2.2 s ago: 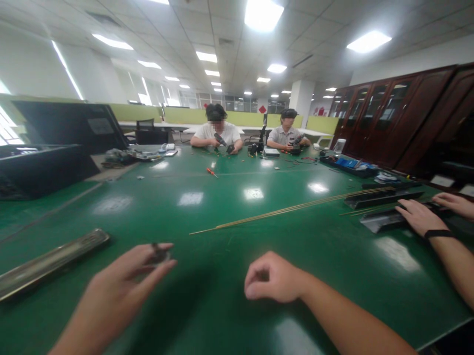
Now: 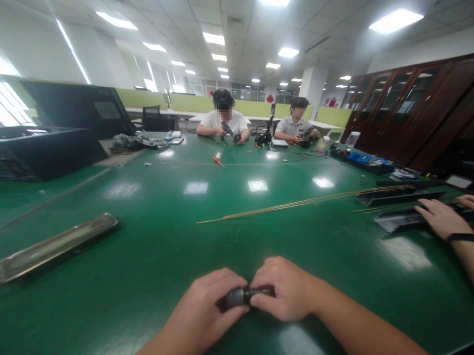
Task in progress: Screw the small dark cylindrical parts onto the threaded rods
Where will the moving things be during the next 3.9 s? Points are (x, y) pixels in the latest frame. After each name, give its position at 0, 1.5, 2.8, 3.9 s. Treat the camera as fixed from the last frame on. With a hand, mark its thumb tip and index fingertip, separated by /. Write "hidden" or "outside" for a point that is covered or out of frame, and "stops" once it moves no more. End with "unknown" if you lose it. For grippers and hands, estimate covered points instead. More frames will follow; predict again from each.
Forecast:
dark cylindrical part with silver band and threaded rod: (241, 297) (238, 292) (236, 288) (235, 286)
left hand: (242, 304)/(248, 295) (239, 296)/(247, 286) (234, 291)/(243, 282) (233, 290)/(241, 280)
right hand: (251, 305)/(256, 306) (254, 300)/(263, 301) (255, 293)/(261, 295) (257, 292)/(260, 292)

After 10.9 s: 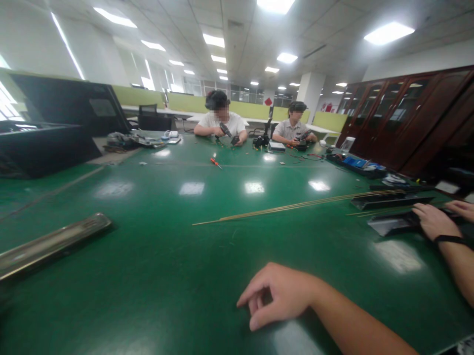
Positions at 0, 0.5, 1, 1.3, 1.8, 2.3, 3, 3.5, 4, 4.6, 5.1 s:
dark cylindrical part with silver band and threaded rod: hidden hidden (128, 248) (233, 275) (235, 298) (238, 307) (237, 301) (235, 300) (233, 297) (232, 294) (230, 291)
right hand: (253, 348)/(236, 312) (252, 349)/(235, 312) (249, 279)/(243, 268) (274, 235)/(258, 250) (250, 308)/(247, 292) (249, 321)/(250, 313) (248, 310)/(249, 307) (250, 312)/(250, 306) (250, 307)/(252, 303) (249, 303)/(253, 299) (249, 299)/(253, 299)

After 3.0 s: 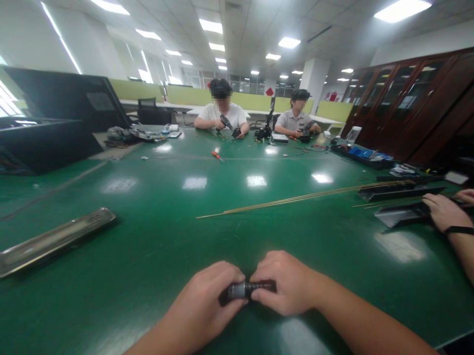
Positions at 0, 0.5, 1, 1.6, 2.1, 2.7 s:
dark cylindrical part with silver band and threaded rod: (241, 291) (240, 290) (238, 287) (236, 284) (235, 282) (232, 279)
left hand: (239, 296)/(244, 289) (238, 294)/(243, 288) (234, 292)/(240, 285) (232, 289)/(237, 281) (231, 287)/(237, 278) (230, 283)/(234, 274)
right hand: (253, 299)/(254, 296) (255, 302)/(255, 295) (255, 297)/(257, 292) (254, 292)/(257, 289) (254, 289)/(258, 288) (255, 285)/(260, 285)

